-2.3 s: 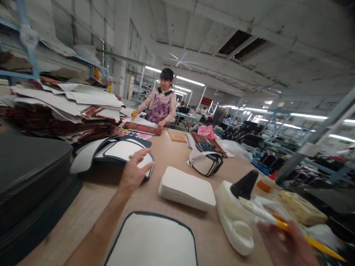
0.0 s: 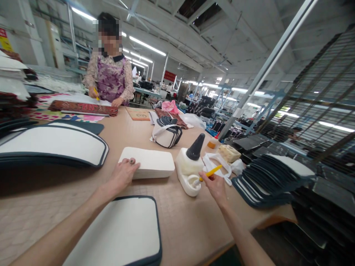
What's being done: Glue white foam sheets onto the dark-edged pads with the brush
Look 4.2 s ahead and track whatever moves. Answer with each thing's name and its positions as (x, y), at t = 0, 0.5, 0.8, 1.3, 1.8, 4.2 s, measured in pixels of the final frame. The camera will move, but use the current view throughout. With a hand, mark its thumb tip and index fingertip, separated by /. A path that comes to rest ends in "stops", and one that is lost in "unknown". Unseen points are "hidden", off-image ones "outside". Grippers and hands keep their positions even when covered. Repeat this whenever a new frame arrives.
yellow-handled glue brush: (210, 174) (219, 184) (211, 190) (190, 151) (141, 140) (152, 201)
left hand: (131, 171)/(138, 168) (129, 172)/(138, 168) (129, 174)/(139, 169) (120, 174)/(124, 177) (119, 173)/(124, 175) outside
right hand: (200, 172)/(203, 180) (211, 180)/(211, 185) (205, 191)/(202, 189) (180, 149)/(180, 150) (133, 139)/(136, 144) (141, 203)/(146, 207)

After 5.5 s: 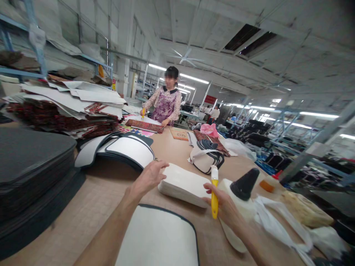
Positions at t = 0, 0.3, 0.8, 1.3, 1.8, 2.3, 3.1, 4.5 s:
yellow-handled glue brush: (215, 194) (211, 190) (216, 187) (259, 172) (223, 239) (224, 251) (216, 261) (209, 249)
white foam sheet: (187, 181) (187, 180) (189, 178) (202, 166) (172, 246) (167, 247) (165, 253) (158, 244)
left hand: (164, 178)/(169, 170) (168, 187)/(174, 179) (169, 179)/(171, 178) (160, 150)/(157, 151) (128, 224)/(138, 211) (126, 225)/(134, 213) (126, 239)/(134, 226) (130, 226)/(132, 219)
right hand: (206, 198)/(204, 187) (210, 201)/(203, 189) (212, 193)/(206, 186) (234, 169)/(244, 157) (205, 227)/(213, 219) (204, 243)/(213, 228) (201, 254)/(207, 242) (195, 249)/(195, 239)

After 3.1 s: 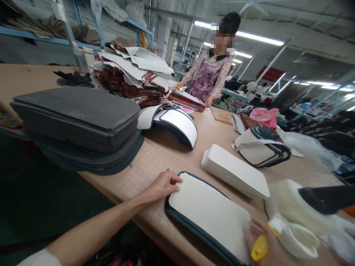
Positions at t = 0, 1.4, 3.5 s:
yellow-handled glue brush: (263, 242) (261, 231) hidden
white foam sheet: (210, 213) (212, 205) (203, 197)
left hand: (178, 190)/(183, 183) (182, 183)/(182, 178) (180, 209)/(191, 192)
right hand: (245, 229)/(251, 223) (244, 225)/(244, 216) unknown

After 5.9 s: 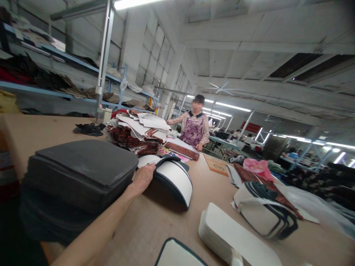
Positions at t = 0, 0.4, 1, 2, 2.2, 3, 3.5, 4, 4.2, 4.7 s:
yellow-handled glue brush: hidden outside outside outside outside (239, 199) (284, 226) (290, 247) (308, 246) (211, 244)
dark-edged white pad: (151, 160) (198, 122) (230, 257) (222, 234) stops
left hand: (156, 167)/(157, 168) (159, 127)/(162, 120) (185, 255)/(209, 256) (199, 260)/(215, 260) (219, 239)/(226, 234) (218, 234)/(221, 234) (214, 223)/(221, 228) (208, 213)/(216, 219) (206, 235)/(215, 240) outside

